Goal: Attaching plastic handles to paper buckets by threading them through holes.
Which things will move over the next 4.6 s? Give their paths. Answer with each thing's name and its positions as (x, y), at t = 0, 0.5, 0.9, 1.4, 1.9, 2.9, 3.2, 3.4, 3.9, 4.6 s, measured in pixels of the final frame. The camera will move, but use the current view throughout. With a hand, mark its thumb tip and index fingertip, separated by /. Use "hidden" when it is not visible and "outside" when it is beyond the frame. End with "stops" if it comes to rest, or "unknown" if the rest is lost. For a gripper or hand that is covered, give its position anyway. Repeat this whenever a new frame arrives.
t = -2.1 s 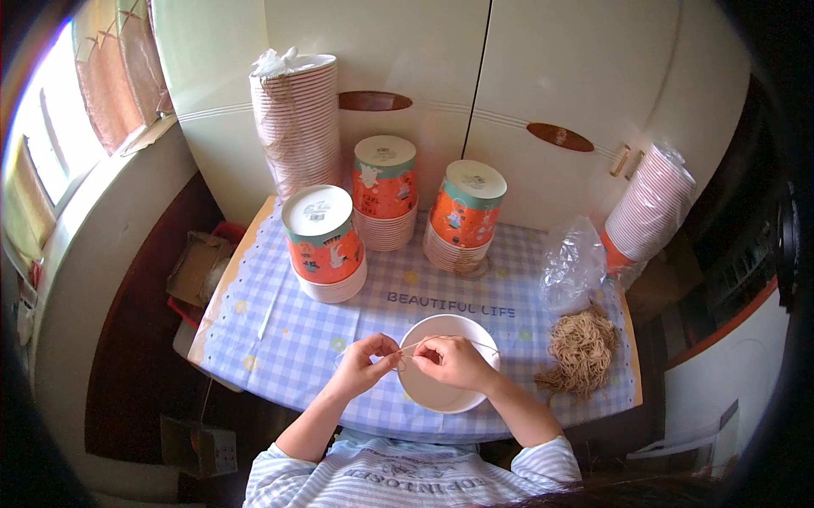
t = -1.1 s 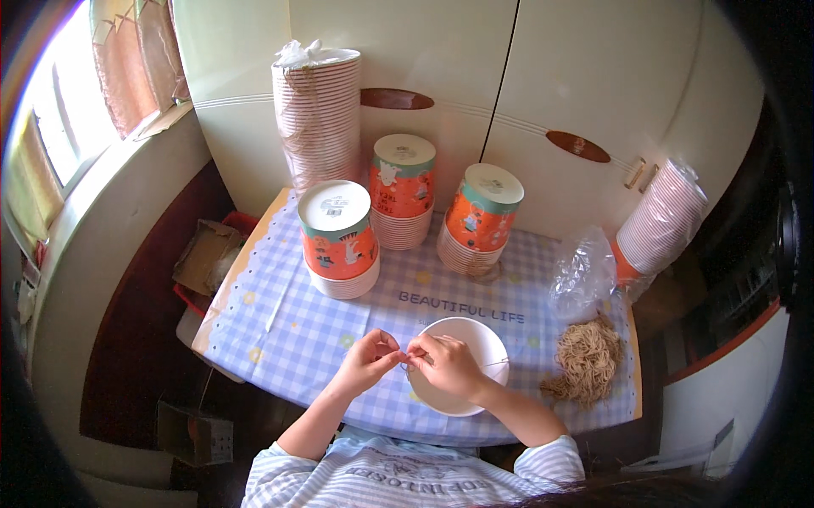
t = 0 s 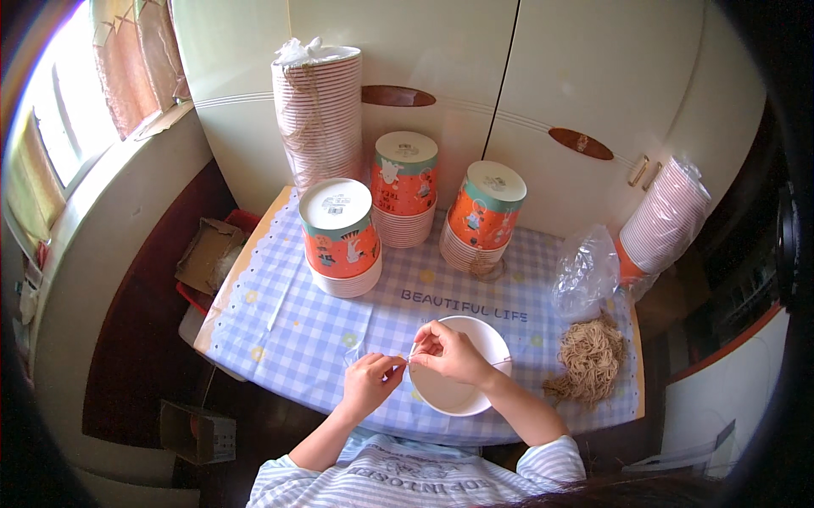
left hand: (399, 369)/(402, 363) (401, 364)/(404, 353) (410, 364)/(409, 353) (402, 361)/(404, 356) (405, 359)/(400, 344) (401, 358)/(396, 347) (409, 364)/(407, 354) (403, 358)/(399, 351) (398, 356)/(392, 348) (405, 356)/(406, 354)

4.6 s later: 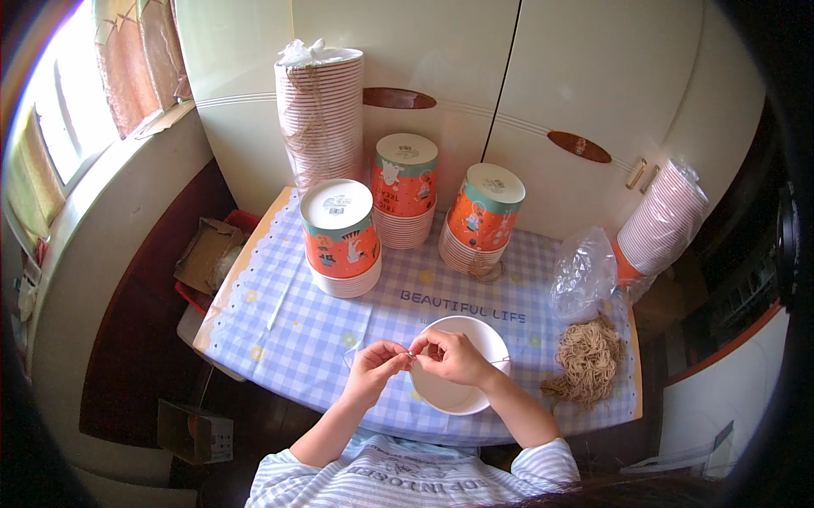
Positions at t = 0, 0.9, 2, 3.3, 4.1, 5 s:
orange paper bucket with white interior: (459, 366) (459, 366) (459, 366) (459, 366) (460, 361) (456, 335)
thin tan string handle: (412, 356) (412, 357) (417, 355) (419, 360) (427, 368) (431, 392)
left hand: (405, 356)/(406, 354) (402, 355)/(403, 353) (411, 357)/(410, 355) (406, 355)/(405, 353) (409, 371)/(411, 367) (415, 387)/(415, 382)
right hand: (417, 357)/(414, 351) (416, 355)/(416, 350) (421, 352)/(421, 350) (424, 362)/(424, 359) (429, 368)/(437, 359) (432, 400)/(433, 395)

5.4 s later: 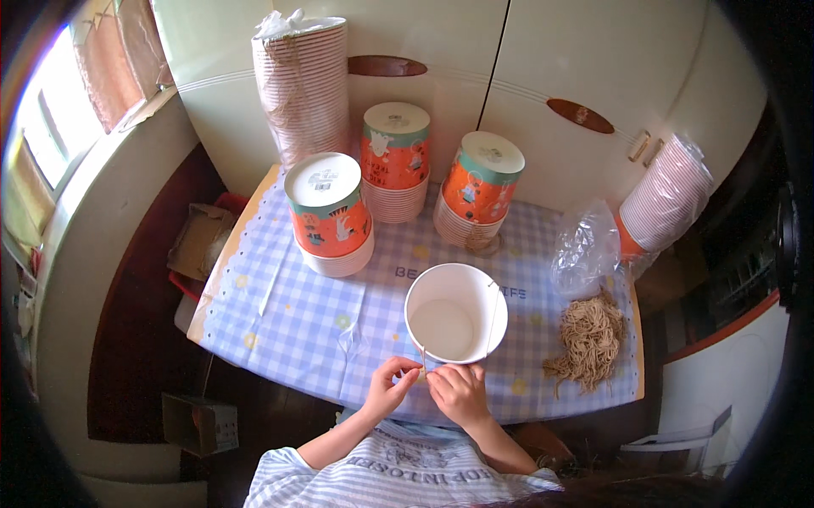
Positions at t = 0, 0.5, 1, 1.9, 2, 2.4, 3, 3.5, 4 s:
orange paper bucket with white interior: (455, 315) (456, 315) (454, 313) (461, 313) (460, 313) (461, 313) (462, 313) (449, 348) (464, 292)
thin tan string handle: (430, 373) (429, 374) (427, 377) (426, 369) (426, 370) (426, 371) (456, 364) (484, 332) (510, 240)
left hand: (417, 373)/(417, 367) (421, 371)/(423, 370) (410, 351)/(413, 353) (422, 349)/(424, 351) (422, 350)/(424, 352) (425, 343)/(425, 348) (405, 336)/(402, 322) (401, 331)/(390, 293) (414, 340)/(432, 321)
right hand: (431, 381)/(431, 376) (433, 382)/(434, 383) (438, 388)/(441, 390) (427, 378)/(431, 379) (430, 379)/(431, 381) (433, 381)/(431, 383) (457, 381)/(469, 361) (498, 332)/(499, 326) (525, 249)/(509, 256)

